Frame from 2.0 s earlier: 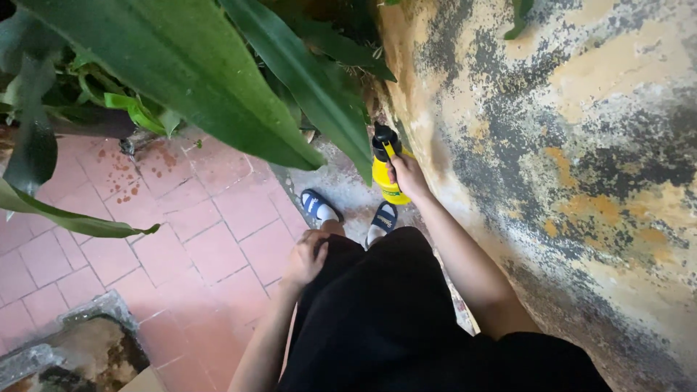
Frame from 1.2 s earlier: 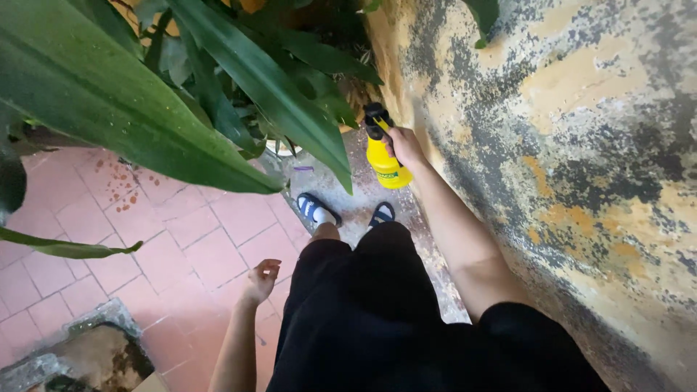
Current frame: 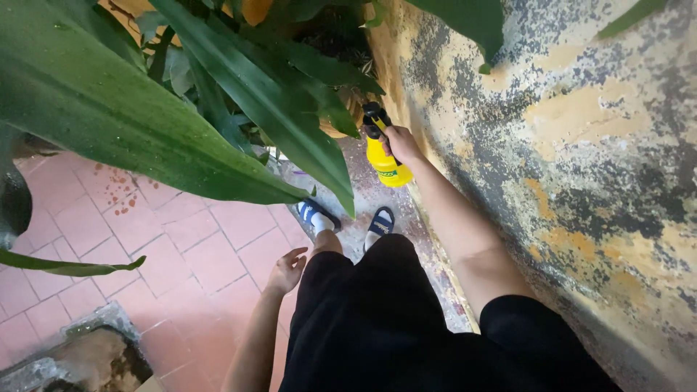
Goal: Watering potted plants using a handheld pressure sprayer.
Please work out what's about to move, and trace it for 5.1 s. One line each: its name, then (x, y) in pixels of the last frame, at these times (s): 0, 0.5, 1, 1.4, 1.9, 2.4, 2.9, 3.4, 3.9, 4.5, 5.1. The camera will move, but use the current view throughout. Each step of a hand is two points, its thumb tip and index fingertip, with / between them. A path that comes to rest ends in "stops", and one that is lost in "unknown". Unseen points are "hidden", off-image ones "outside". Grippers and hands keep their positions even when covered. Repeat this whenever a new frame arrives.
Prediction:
yellow pressure sprayer with black top: (383, 148) (373, 136) (367, 133) (374, 176) (312, 195) (306, 227) (283, 242) (237, 207) (246, 168) (240, 159) (255, 151)
left hand: (304, 258)/(306, 249) (292, 269)/(294, 261) (289, 272)/(291, 265) (293, 266)/(295, 260) (287, 288)/(289, 281) (255, 324)/(259, 317) (235, 348)/(240, 341) (186, 304)/(192, 297) (136, 257)/(142, 249) (180, 212)/(182, 193) (217, 220)/(224, 203)
right hand: (388, 127)/(383, 140) (370, 115)/(369, 128) (363, 115)/(362, 127) (341, 148)/(342, 153) (311, 182)/(314, 195) (296, 209)/(299, 218) (280, 222)/(280, 232) (241, 184)/(239, 195) (251, 142)/(249, 152) (253, 144)/(246, 148) (266, 133)/(262, 137)

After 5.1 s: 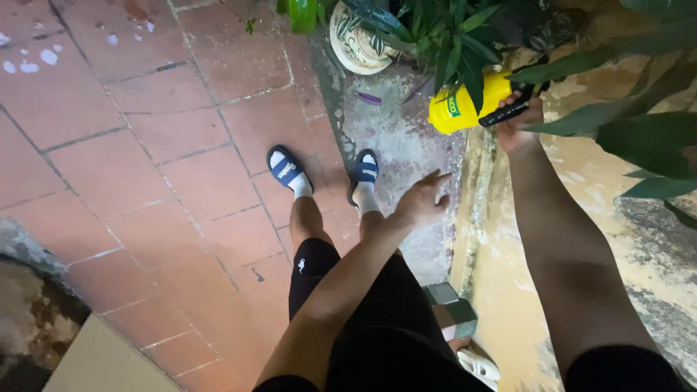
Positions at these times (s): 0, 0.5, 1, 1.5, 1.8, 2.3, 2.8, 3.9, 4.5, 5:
yellow pressure sprayer with black top: (479, 98) (465, 110) (463, 170) outside outside outside outside outside (496, 325) (504, 323)
left hand: (446, 199)/(448, 173) (434, 193)/(438, 166) (394, 202)/(388, 172) (438, 321)/(444, 276) outside outside outside (467, 344)/(467, 320) (397, 264)/(400, 249) (398, 266)/(399, 249)
right hand: (534, 89)/(522, 90) (516, 103)/(501, 103) (503, 198)/(481, 198) outside outside outside outside outside outside outside

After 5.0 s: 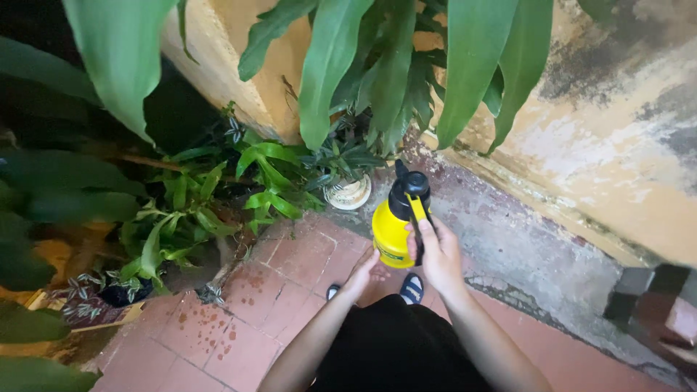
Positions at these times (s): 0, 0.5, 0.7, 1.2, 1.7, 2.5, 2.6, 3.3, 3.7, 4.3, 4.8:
yellow pressure sprayer with black top: (401, 218) (374, 211) (371, 218) (335, 185) (351, 176) (344, 157) (340, 158) (354, 168) (341, 179) (360, 194) (390, 231)
left hand: (375, 249)/(384, 245) (362, 246)/(364, 231) (364, 254)/(370, 241) (328, 226)/(340, 221) (326, 217)/(325, 197) (326, 202)/(335, 186) (324, 204)/(333, 188) (332, 207)/(339, 192) (328, 222)/(342, 208) (331, 228)/(339, 214) (352, 259)/(357, 252)
right hand: (423, 221)/(410, 227) (392, 218)/(381, 226) (382, 222)/(373, 232) (343, 185)/(335, 196) (386, 207)/(367, 210) (362, 183)/(344, 187) (356, 185)/(339, 188) (361, 198)/(348, 198) (344, 208)/(335, 209) (377, 209)/(361, 211) (415, 233)/(399, 237)

